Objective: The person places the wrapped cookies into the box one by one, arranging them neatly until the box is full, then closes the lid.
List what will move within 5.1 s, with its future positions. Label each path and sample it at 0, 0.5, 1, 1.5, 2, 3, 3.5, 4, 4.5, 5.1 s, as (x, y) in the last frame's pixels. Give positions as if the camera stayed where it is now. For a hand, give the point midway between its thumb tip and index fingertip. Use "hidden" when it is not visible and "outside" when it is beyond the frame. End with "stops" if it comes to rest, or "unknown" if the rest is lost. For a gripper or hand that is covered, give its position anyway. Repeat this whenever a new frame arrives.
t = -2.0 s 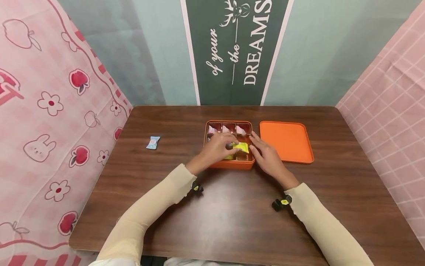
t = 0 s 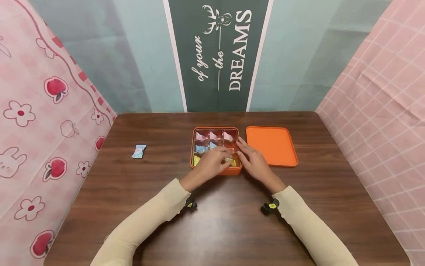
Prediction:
left hand: (237, 162) (231, 158) (214, 155) (199, 154) (185, 157) (159, 151) (150, 150) (144, 151) (140, 151) (143, 153)

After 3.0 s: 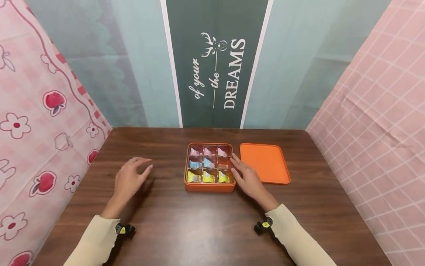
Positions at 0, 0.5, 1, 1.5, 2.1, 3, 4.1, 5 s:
blue wrapped cookie: (133, 166) (133, 167) (132, 166) (132, 166) (133, 166) (135, 167) (137, 168) (142, 166)
left hand: (153, 164) (144, 164) (138, 164) (134, 164) (137, 166) (136, 169) (137, 170) (142, 167)

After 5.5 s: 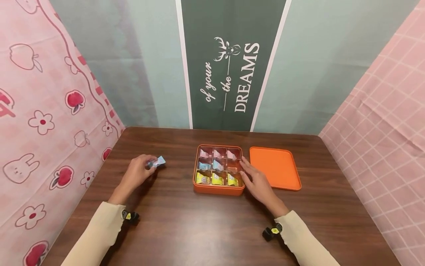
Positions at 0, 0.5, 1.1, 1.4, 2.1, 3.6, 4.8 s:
blue wrapped cookie: (157, 163) (162, 159) (168, 156) (172, 155) (184, 156) (199, 156) (206, 159)
left hand: (157, 165) (162, 162) (168, 159) (172, 159) (184, 160) (200, 161) (207, 163)

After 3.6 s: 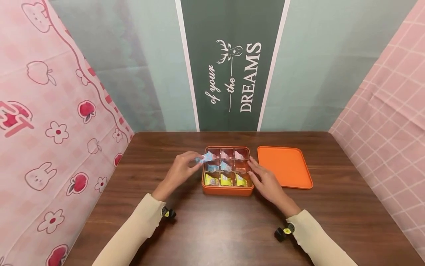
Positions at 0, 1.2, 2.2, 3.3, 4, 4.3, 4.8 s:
blue wrapped cookie: (206, 157) (212, 160) (221, 163) (230, 163) (236, 165) (238, 166) (242, 166)
left hand: (206, 162) (214, 164) (223, 166) (232, 167) (238, 169) (240, 169) (244, 170)

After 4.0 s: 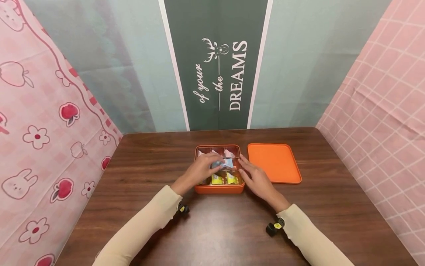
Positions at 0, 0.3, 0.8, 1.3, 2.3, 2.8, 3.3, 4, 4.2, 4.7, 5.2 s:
left hand: (228, 167) (230, 167) (234, 168) (236, 167) (240, 169) (239, 169) (239, 169) (239, 169) (239, 168) (249, 161) (259, 155)
right hand: (244, 166) (243, 166) (243, 166) (243, 166) (244, 166) (244, 166) (243, 165) (243, 166) (242, 166) (245, 161) (268, 146)

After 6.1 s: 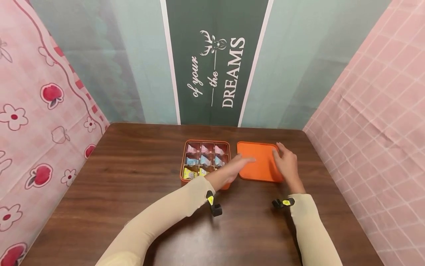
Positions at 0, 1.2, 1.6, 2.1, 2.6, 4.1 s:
orange box lid: (261, 161) (261, 162) (261, 162) (262, 159) (263, 157) (234, 151)
left hand: (254, 157) (261, 163) (262, 161) (259, 159) (247, 155) (212, 149)
right hand: (282, 146) (287, 159) (289, 160) (292, 155) (294, 151) (264, 149)

